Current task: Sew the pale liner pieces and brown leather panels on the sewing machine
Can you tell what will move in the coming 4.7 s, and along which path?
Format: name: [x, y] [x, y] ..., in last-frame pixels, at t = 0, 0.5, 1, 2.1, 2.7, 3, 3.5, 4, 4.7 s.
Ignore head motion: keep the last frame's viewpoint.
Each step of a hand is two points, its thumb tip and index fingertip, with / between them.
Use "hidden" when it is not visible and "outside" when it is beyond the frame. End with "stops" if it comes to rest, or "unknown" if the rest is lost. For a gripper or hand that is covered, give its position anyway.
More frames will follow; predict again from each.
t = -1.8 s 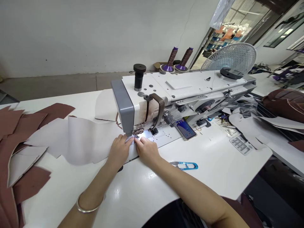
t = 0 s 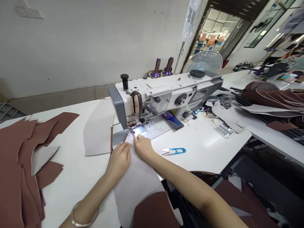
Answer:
pale liner piece with brown leather backing: [136, 181] [136, 177] [137, 174] [133, 172] [133, 170] [133, 169] [133, 166] [132, 161] [127, 153]
left hand: [129, 152]/[134, 149] [127, 142]/[134, 136] [129, 140]/[133, 135] stops

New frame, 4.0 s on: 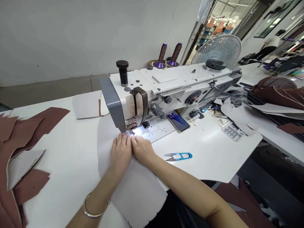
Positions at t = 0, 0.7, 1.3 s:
pale liner piece with brown leather backing: [131, 168] [126, 159] [122, 149]

